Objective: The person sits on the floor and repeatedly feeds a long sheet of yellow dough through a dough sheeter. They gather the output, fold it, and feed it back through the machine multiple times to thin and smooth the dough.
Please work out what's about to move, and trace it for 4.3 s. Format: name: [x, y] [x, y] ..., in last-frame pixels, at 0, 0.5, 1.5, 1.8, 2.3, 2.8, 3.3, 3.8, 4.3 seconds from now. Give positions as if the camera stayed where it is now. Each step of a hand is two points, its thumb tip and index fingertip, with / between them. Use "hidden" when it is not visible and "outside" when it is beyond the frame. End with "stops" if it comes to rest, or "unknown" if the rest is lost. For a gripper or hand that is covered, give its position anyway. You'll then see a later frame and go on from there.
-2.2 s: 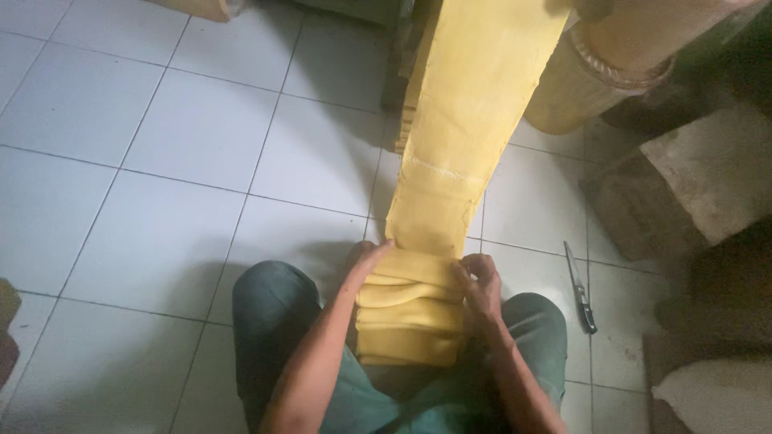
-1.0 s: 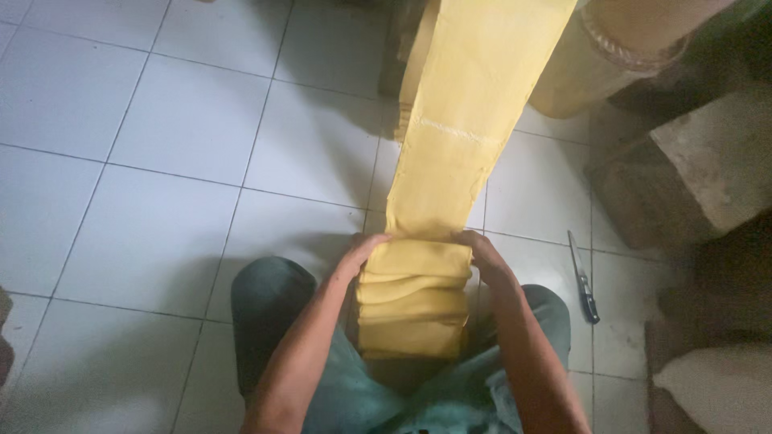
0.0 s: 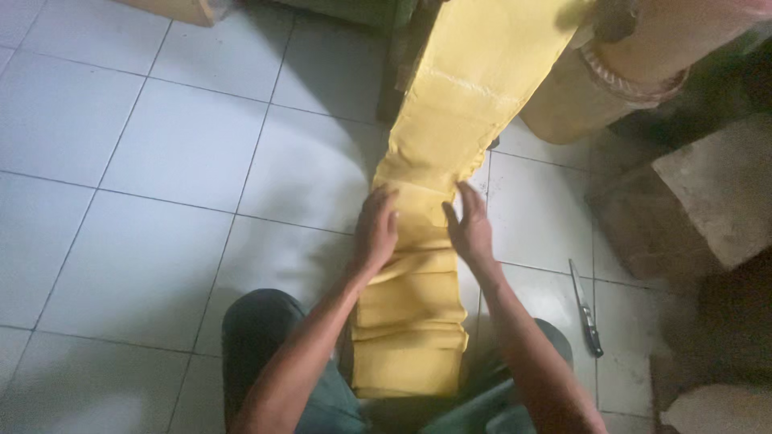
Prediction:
long yellow dough sheet: [428, 187] [431, 182] [432, 181] [441, 171] [436, 177] [428, 192] [440, 168] [445, 154] [441, 178]
left hand: [397, 214]/[392, 192] [420, 255]/[419, 253] [359, 221]/[335, 200] [397, 227]/[397, 217] [409, 282]/[400, 258] [415, 305]/[411, 280] [406, 252]/[406, 213] [406, 242]/[408, 207] [417, 296]/[409, 263]
right hand: [444, 203]/[459, 181] [405, 217]/[430, 182] [453, 248]/[471, 225] [458, 255]/[454, 245] [425, 274]/[427, 256] [436, 297]/[440, 284] [402, 252]/[420, 206] [404, 238]/[417, 198] [415, 296]/[416, 277]

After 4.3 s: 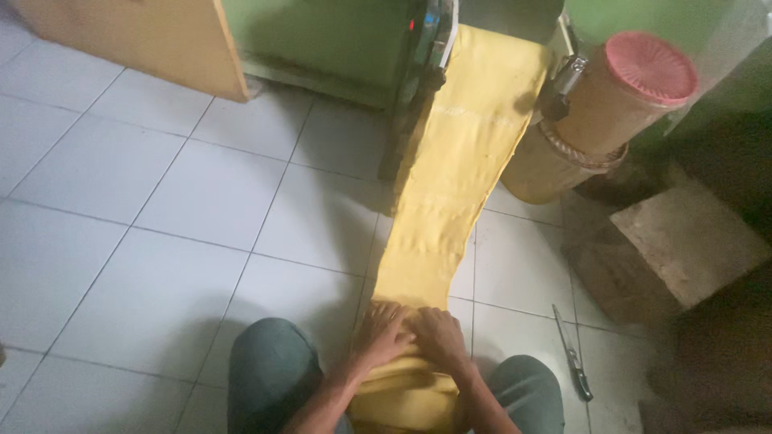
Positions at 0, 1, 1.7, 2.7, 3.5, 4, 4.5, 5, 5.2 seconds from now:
long yellow dough sheet: [434, 229] [432, 242] [445, 227] [441, 218] [437, 231] [461, 238] [465, 228] [468, 229] [470, 223]
left hand: [413, 338]/[406, 306] [355, 284]/[337, 263] [411, 305]/[415, 280] [405, 321]/[401, 297] [391, 186]/[388, 187] [423, 306]/[421, 296] [456, 320]/[448, 288] [401, 216]/[393, 205] [439, 186]/[441, 160]
right hand: [411, 337]/[412, 319] [450, 308]/[463, 289] [444, 296]/[459, 267] [421, 310]/[418, 294] [504, 205]/[499, 206] [475, 297]/[466, 291] [483, 286]/[454, 290] [469, 315]/[452, 315] [458, 331]/[447, 326]

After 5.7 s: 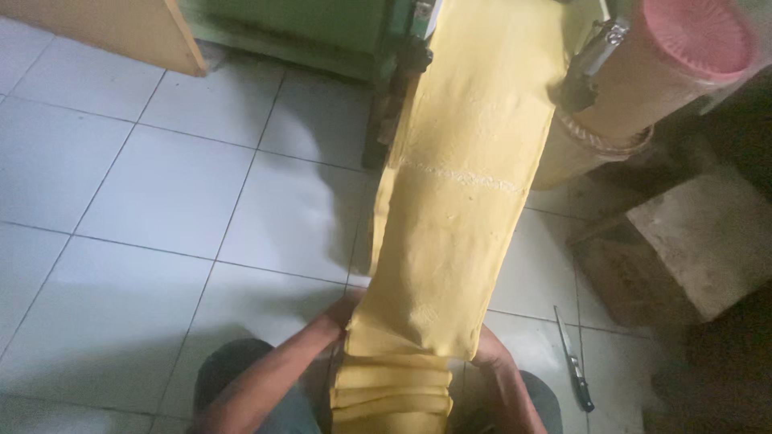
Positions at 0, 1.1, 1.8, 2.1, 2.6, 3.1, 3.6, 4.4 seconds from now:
long yellow dough sheet: [449, 223] [421, 221] [414, 225] [414, 224] [414, 229] [416, 231] [419, 226] [413, 238]
left hand: [391, 278]/[397, 256] [385, 353]/[377, 327] [384, 353]/[371, 331] [383, 350]/[371, 324] [388, 354]/[383, 324] [394, 365]/[387, 347] [393, 365]/[388, 347] [393, 393]/[402, 367]
right hand: [434, 325]/[426, 307] [421, 348]/[440, 320] [407, 351]/[404, 336] [405, 350]/[405, 332] [415, 351]/[414, 335] [407, 355]/[401, 345] [408, 354]/[404, 344] [452, 312]/[479, 294]

